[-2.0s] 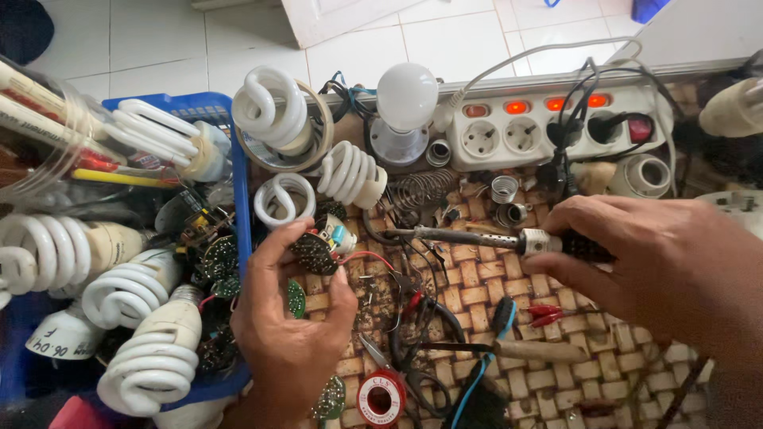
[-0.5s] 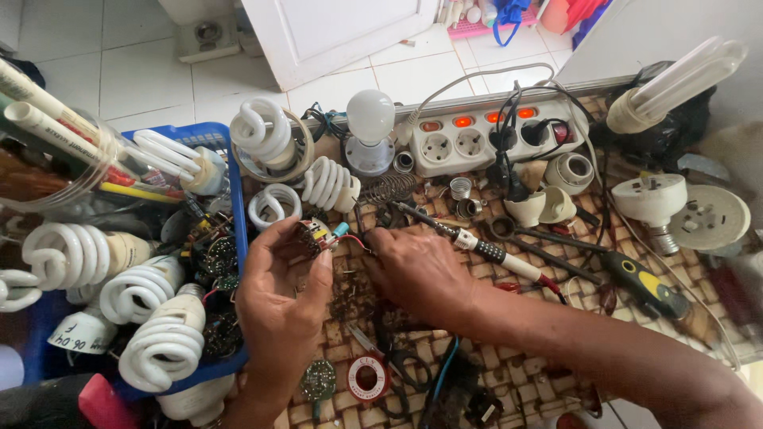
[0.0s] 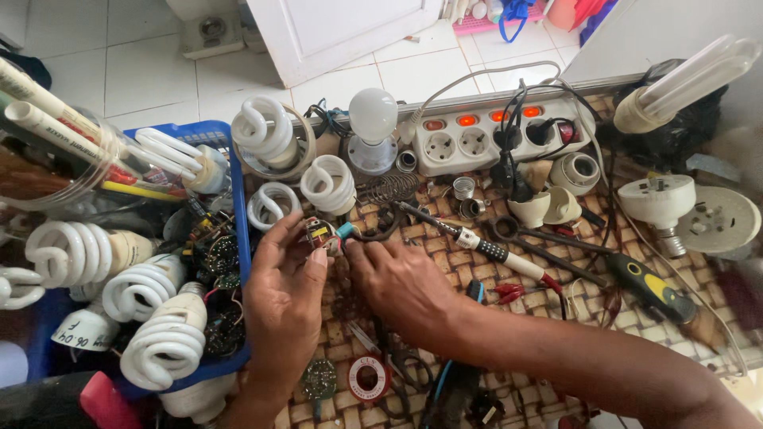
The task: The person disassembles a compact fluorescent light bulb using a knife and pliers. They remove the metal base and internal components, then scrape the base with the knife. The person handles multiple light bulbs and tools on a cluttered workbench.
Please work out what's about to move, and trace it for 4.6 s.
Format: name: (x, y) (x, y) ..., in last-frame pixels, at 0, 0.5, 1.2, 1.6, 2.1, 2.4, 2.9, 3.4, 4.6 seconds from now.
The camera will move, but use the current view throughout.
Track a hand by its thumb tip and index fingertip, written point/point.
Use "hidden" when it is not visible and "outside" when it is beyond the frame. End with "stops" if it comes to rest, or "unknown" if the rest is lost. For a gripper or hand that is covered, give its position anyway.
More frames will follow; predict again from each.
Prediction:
round circuit board with teal capacitor: (324, 235) (318, 238) (343, 256) (355, 261) (357, 254) (338, 253) (237, 266) (196, 319) (196, 319)
left hand: (321, 256)/(299, 214) (304, 256)/(306, 221) (323, 265)/(346, 238) (330, 268)/(353, 244) (332, 259)/(352, 241) (317, 273)/(329, 244) (228, 326)/(211, 309) (245, 332)/(235, 320) (273, 348)/(262, 339)
right hand: (367, 272)/(354, 236) (372, 252)/(377, 246) (374, 267)/(360, 224) (374, 284)/(357, 238) (363, 278)/(352, 240) (348, 276)/(334, 235) (253, 287)/(263, 252) (253, 282)/(238, 252) (309, 283)/(303, 261)

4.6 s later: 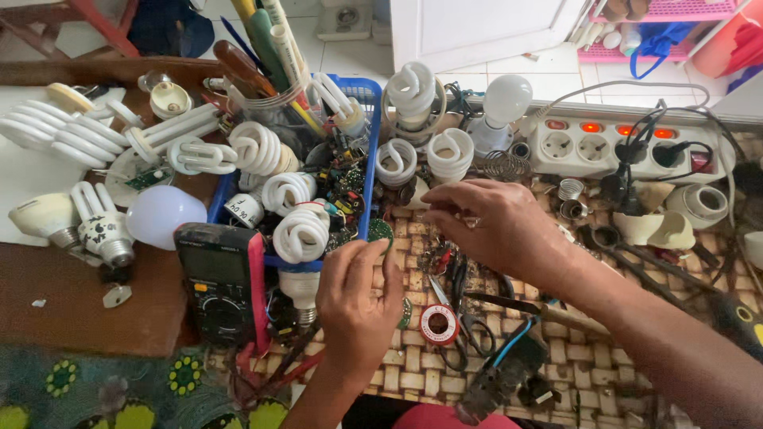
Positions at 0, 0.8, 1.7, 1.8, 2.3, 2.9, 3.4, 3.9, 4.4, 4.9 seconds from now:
spiral fluorescent bulb with cream housing: (303, 231) (305, 234) (309, 258) (339, 258) (428, 251) (447, 273) (414, 255) (448, 259) (444, 257) (442, 258)
metal screw base of the bulb: hidden hidden (347, 219) (381, 226) (465, 229) (466, 239) (421, 214) (460, 224) (454, 222) (450, 223)
left hand: (391, 253)/(387, 242) (326, 247)/(304, 230) (317, 298)/(269, 282) (336, 296)/(289, 269) (417, 262)/(406, 234) (460, 274)/(459, 245) (442, 261)/(435, 230) (482, 268)/(476, 238) (476, 264)/(470, 235) (474, 265)/(467, 235)
right hand: (428, 216)/(426, 198) (367, 246)/(360, 228) (392, 233)/(375, 206) (410, 233)/(386, 198) (485, 241)/(465, 216) (502, 237)/(476, 225) (509, 251)/(509, 247) (542, 248)/(541, 245) (532, 362)/(509, 337) (534, 373)/(506, 355)

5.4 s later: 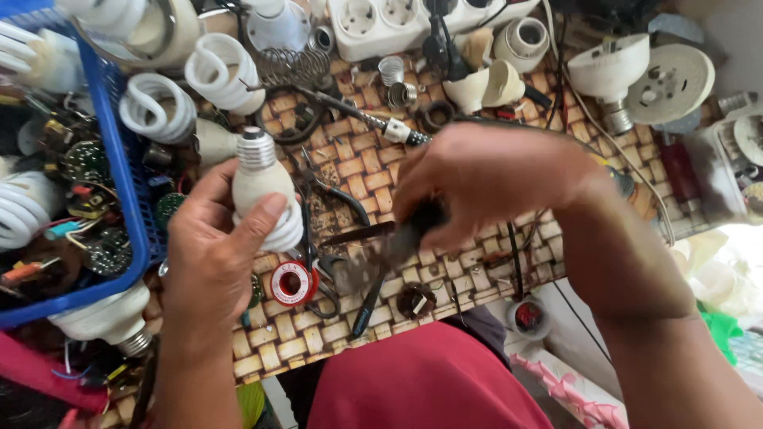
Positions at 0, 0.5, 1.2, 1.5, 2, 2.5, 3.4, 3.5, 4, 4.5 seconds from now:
spiral fluorescent bulb with cream housing: (265, 198) (288, 202) (348, 207) (341, 208) (324, 181) (331, 179) (317, 155) (320, 158) (315, 161) (315, 175)
metal screw base of the bulb: (255, 148) (285, 157) (356, 166) (351, 172) (327, 130) (330, 119) (328, 99) (330, 105) (317, 115) (322, 139)
worn dark perforated block: (391, 248) (402, 195) stops
ring-jaw pliers with black and yellow handle: (614, 181) (577, 164) (541, 147) (558, 134) (533, 82) (504, 107) (443, 149) (444, 155) (427, 144) (426, 154)
left hand: (282, 200)/(267, 164) (304, 209)/(288, 166) (371, 216)/(360, 174) (365, 218)/(353, 173) (349, 184)/(334, 142) (361, 178)/(347, 137) (348, 162)/(296, 104) (359, 162)/(298, 115) (351, 165)/(327, 149) (359, 175)/(340, 165)
right hand: (430, 249)/(409, 246) (442, 176)/(442, 169) (472, 125)/(492, 145) (503, 101)/(503, 105) (476, 73)/(486, 67) (458, 65)/(431, 67) (392, 141)/(357, 108) (394, 136)/(357, 115) (389, 153)/(371, 116) (378, 147)/(351, 119)

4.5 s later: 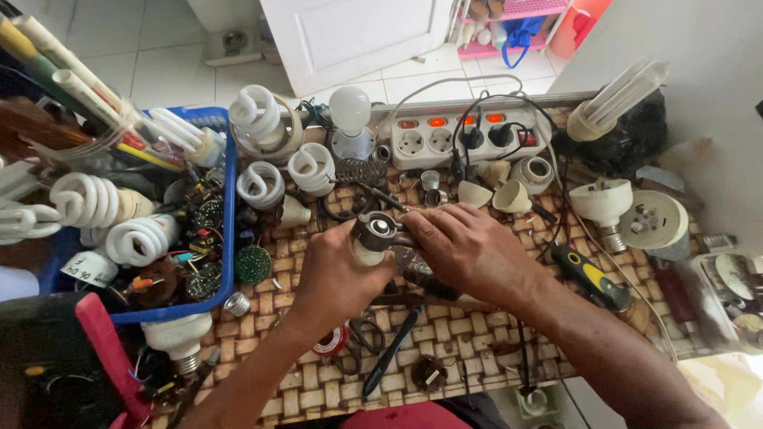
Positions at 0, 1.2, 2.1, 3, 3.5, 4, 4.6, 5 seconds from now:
spiral fluorescent bulb with cream housing: (368, 251) (370, 249) (378, 271) (351, 278) (352, 283) (357, 291) (342, 276) (351, 267)
metal screw base of the bulb: (379, 228) (388, 217) (409, 221) (369, 235) (364, 243) (371, 251) (340, 236) (339, 228)
ring-jaw pliers with black and yellow handle: (453, 248) (454, 246) (478, 253) (526, 220) (542, 251) stops
knife with wooden handle: (427, 300) (427, 300) (427, 300) (427, 300) (427, 300) (411, 301) (444, 284) (449, 233)
left hand: (401, 257)/(388, 247) (405, 267)/(388, 244) (406, 289)/(411, 270) (358, 250)/(383, 260) (363, 253)/(384, 254) (372, 262)/(390, 258) (340, 249)/(360, 240) (340, 235)/(354, 221)
right hand: (418, 239)/(403, 217) (415, 232)/(405, 216) (436, 229)/(410, 194) (485, 205)/(504, 235) (429, 274)/(438, 279) (436, 304)/(424, 300) (443, 286)/(445, 287) (436, 251)/(434, 240)

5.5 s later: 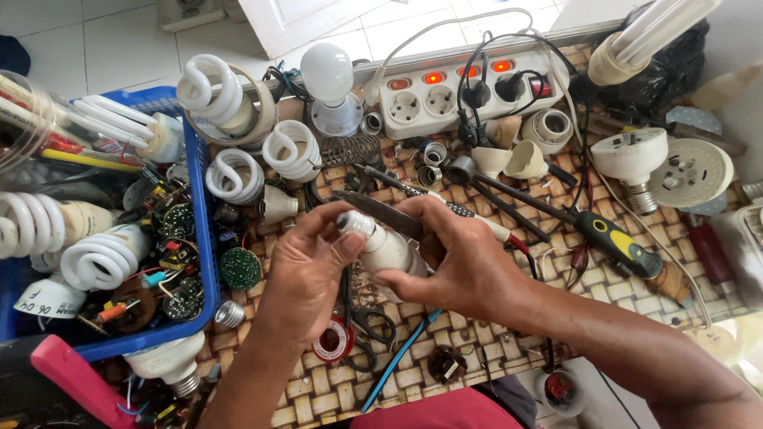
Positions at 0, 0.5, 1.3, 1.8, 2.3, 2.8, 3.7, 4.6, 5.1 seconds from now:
spiral fluorescent bulb with cream housing: (386, 251) (365, 263) (364, 265) (363, 268) (361, 268) (362, 269) (347, 266) stops
metal screw base of the bulb: (355, 226) (329, 212) (336, 213) (335, 217) (334, 219) (335, 221) (326, 210) (320, 213) (325, 216)
knife with wooden handle: (420, 230) (406, 219) (432, 209) (461, 203) (471, 198) (469, 199) (416, 199) (387, 202) (431, 197)
left hand: (361, 241)/(360, 213) (312, 216)/(340, 192) (321, 211)/(343, 203) (317, 210)/(343, 204) (315, 209)/(343, 206) (318, 210)/(343, 208) (329, 217)/(326, 195) (303, 209)/(327, 203) (308, 207)/(333, 202)
right hand: (383, 283)/(397, 226) (421, 235)/(399, 204) (431, 257)/(404, 225) (428, 262)/(410, 226) (429, 257)/(412, 223) (427, 258)/(412, 226) (414, 248)/(394, 220) (417, 243)/(392, 217) (422, 252)/(397, 219)

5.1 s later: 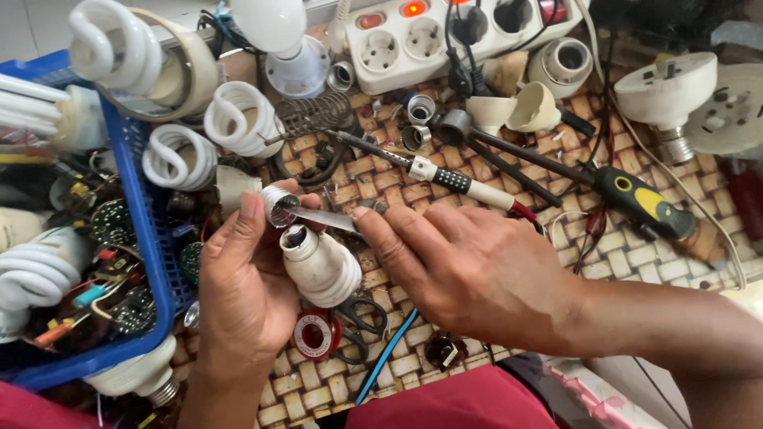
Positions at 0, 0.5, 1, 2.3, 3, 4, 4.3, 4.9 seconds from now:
metal screw base of the bulb: (280, 206) (289, 205) (279, 202) (285, 204) (303, 208) (290, 196) (289, 197) (278, 192)
left hand: (254, 198)/(290, 187) (277, 205)/(299, 190) (281, 210)/(276, 181) (258, 196)/(295, 186) (280, 195)/(314, 194) (289, 203)/(291, 178) (294, 203)/(292, 176) (285, 199)/(282, 168)
right hand: (398, 247)/(361, 210) (401, 248)/(379, 213) (375, 251)/(350, 225) (413, 237)/(347, 206) (407, 248)/(365, 208) (393, 234)/(344, 207) (398, 235)/(348, 204) (370, 236)/(339, 194)

